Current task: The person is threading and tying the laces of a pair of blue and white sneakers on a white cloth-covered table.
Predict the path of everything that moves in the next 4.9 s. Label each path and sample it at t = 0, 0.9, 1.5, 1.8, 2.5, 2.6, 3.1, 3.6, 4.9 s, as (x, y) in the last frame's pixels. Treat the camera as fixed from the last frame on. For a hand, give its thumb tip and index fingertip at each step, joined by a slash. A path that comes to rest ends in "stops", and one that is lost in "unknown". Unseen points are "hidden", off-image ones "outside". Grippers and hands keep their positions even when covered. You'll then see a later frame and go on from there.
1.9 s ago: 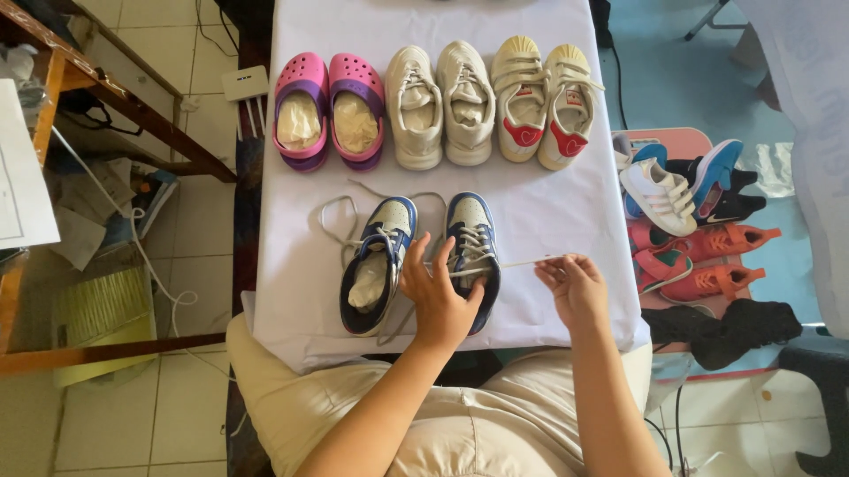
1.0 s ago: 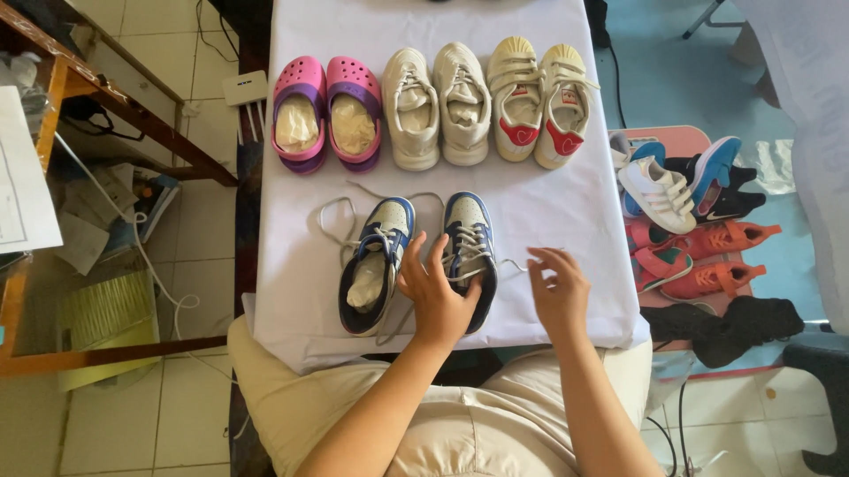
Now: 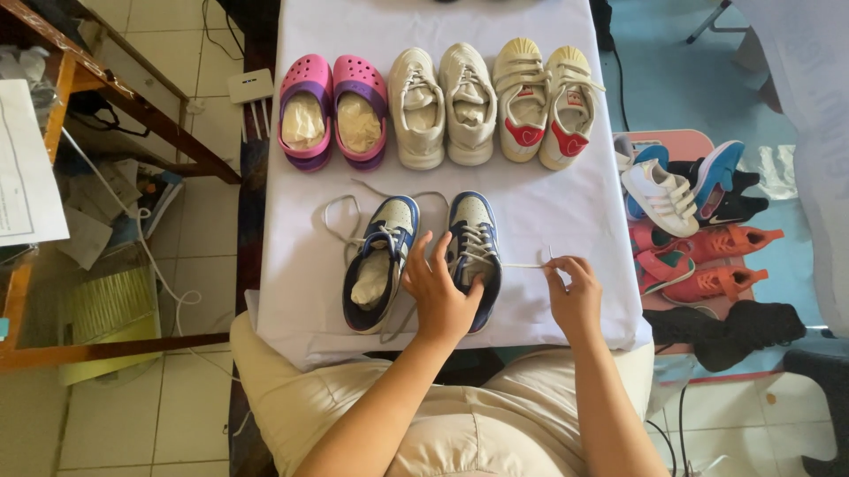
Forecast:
grey-white shoelace: (505, 265) (475, 256) (470, 258) (469, 259) (470, 260) (470, 259) (471, 260) (471, 257) (474, 253)
left hand: (483, 279)/(450, 232) (443, 266)/(446, 261) (438, 265)/(443, 272) (431, 260)/(437, 267) (410, 250)/(406, 261) (392, 242)/(398, 247) (341, 226)/(347, 218) (421, 257)/(418, 263) (450, 261)/(451, 260)
right hand: (548, 270)/(547, 268) (510, 270)/(503, 258) (501, 270)/(499, 271) (501, 270)/(498, 272) (542, 267)/(538, 283) (562, 261)/(560, 285) (575, 235)/(571, 249) (550, 254)/(580, 225) (539, 253)/(536, 238)

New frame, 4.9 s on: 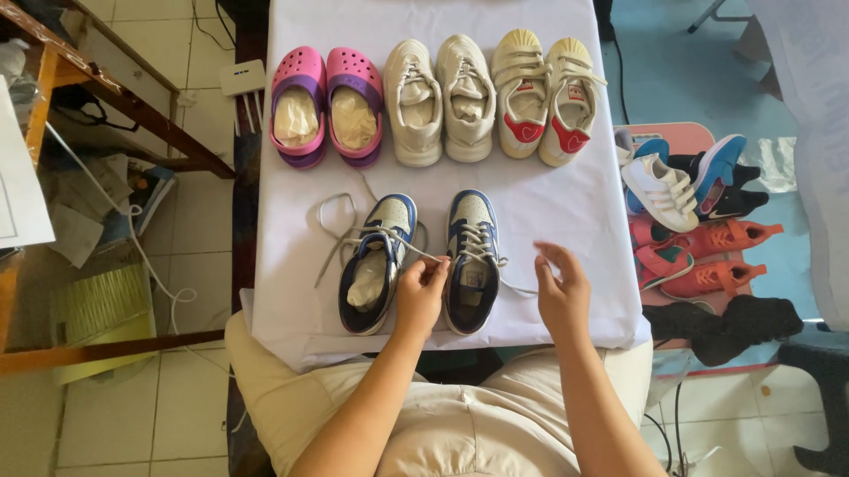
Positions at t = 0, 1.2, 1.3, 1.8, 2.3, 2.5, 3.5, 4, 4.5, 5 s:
blue and white sneaker: (472, 261) (468, 261) (466, 262) (464, 271) (464, 274) (464, 274) (466, 273) (468, 270) (470, 274) (470, 279)
left hand: (449, 264)/(450, 263) (444, 252)/(443, 259) (445, 255)/(442, 261) (428, 259)/(434, 267) (399, 231)/(407, 226) (418, 264)/(408, 300) (454, 267)/(462, 262) (464, 262)/(465, 255) (465, 265)/(465, 263) (465, 270)/(466, 267)
right hand: (539, 257)/(537, 241) (502, 260)/(506, 268) (503, 260)/(506, 267) (507, 261)/(507, 264) (567, 237)/(550, 233) (538, 269)/(542, 284) (491, 272)/(490, 266) (480, 262)/(473, 247) (482, 274)/(489, 257) (475, 273)/(471, 273)

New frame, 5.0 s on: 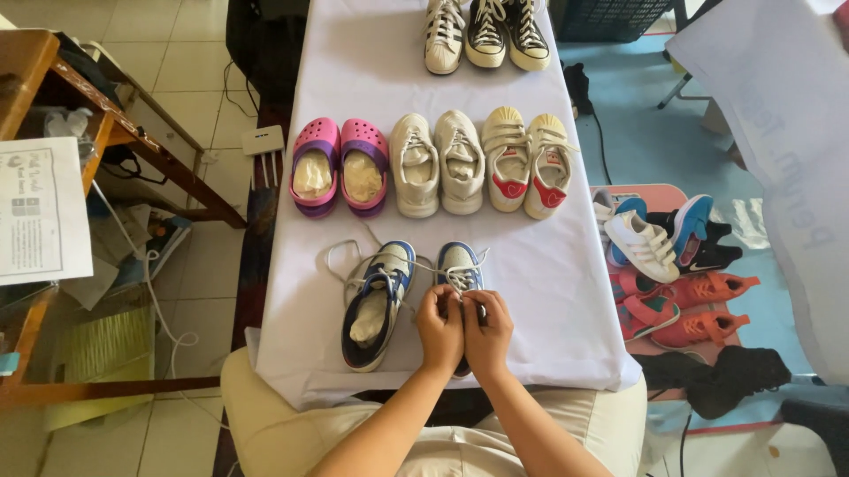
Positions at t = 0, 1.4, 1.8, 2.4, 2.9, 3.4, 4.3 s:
blue and white sneaker: (460, 302) (456, 290) stops
left hand: (457, 296)/(459, 293) (459, 295)/(461, 297) (457, 291)/(460, 296) (450, 286)/(455, 290) (457, 286)/(459, 288) (460, 295)/(461, 291) (458, 312)/(463, 271)

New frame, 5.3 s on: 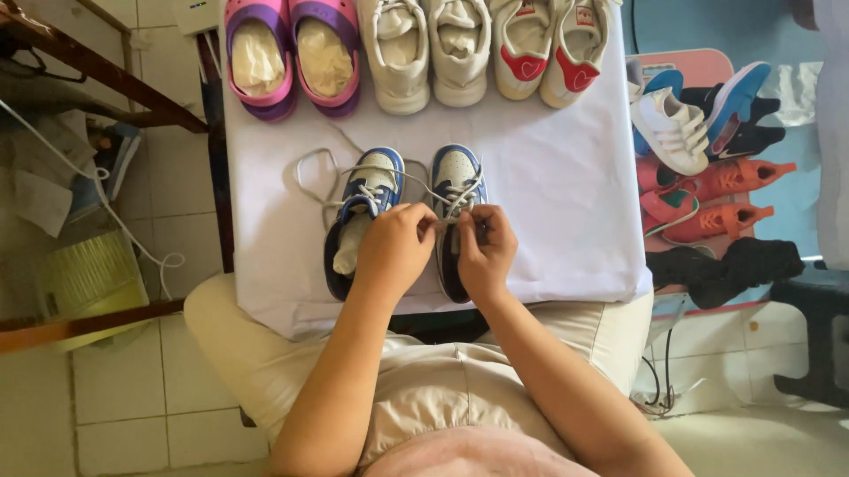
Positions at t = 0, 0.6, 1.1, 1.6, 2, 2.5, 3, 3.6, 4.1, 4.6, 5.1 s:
blue and white sneaker: (362, 219) (362, 219) (362, 219) (362, 219) (362, 219) (362, 219) (362, 219) (362, 219) (362, 219) (333, 236) (341, 237)
left hand: (434, 231)/(433, 228) (353, 183)/(350, 222) (334, 209)/(314, 220) (429, 233)/(429, 212) (440, 236)/(436, 217) (435, 226)/(425, 233) (429, 211)/(426, 232) (431, 216)/(436, 236) (433, 219)/(433, 238) (427, 218)/(420, 227) (425, 229)/(416, 236)
right hand: (463, 213)/(466, 217) (474, 205)/(473, 210) (545, 197)/(538, 197) (511, 231)/(508, 219) (482, 230)/(472, 212) (492, 218)/(483, 215) (510, 211)/(506, 212) (517, 198)/(508, 201) (484, 227)/(477, 206) (492, 220)/(486, 219) (493, 223)/(488, 222)

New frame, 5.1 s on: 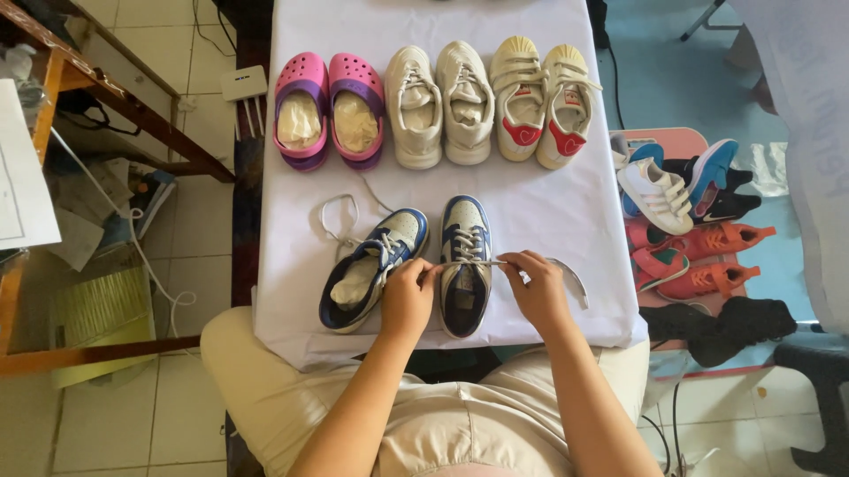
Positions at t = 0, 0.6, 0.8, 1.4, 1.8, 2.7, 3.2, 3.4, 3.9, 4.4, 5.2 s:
left hand: (441, 269)/(433, 275) (437, 271)/(435, 281) (437, 271)/(435, 283) (433, 248)/(445, 247) (462, 247)/(473, 246) (454, 246)/(468, 243) (462, 249)/(477, 235) (461, 250)/(477, 236) (466, 251)/(478, 233) (467, 257)/(464, 255) (478, 261)/(471, 261)
right hand: (503, 264)/(499, 263) (507, 246)/(509, 263) (510, 242)/(504, 261) (484, 244)/(478, 268) (485, 245)/(479, 265) (485, 244)/(477, 266) (489, 248)/(477, 257) (483, 256)/(474, 253) (476, 264)/(478, 255) stops

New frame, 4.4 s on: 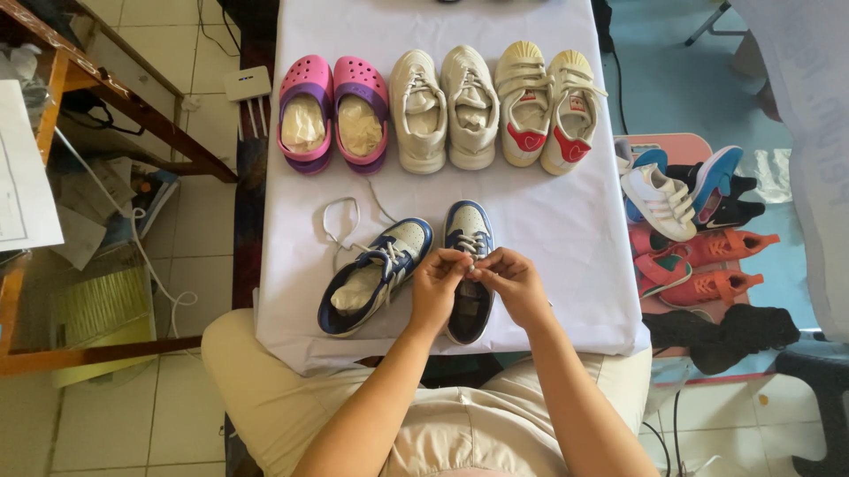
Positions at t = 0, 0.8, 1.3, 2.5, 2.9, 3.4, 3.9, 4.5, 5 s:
left hand: (469, 261)/(466, 259) (479, 266)/(473, 266) (469, 261)/(466, 265) (472, 261)/(472, 265) (470, 284)/(477, 263) (468, 277)/(476, 264) (470, 279)/(465, 280) (473, 301)/(466, 283) (474, 299)/(469, 288)

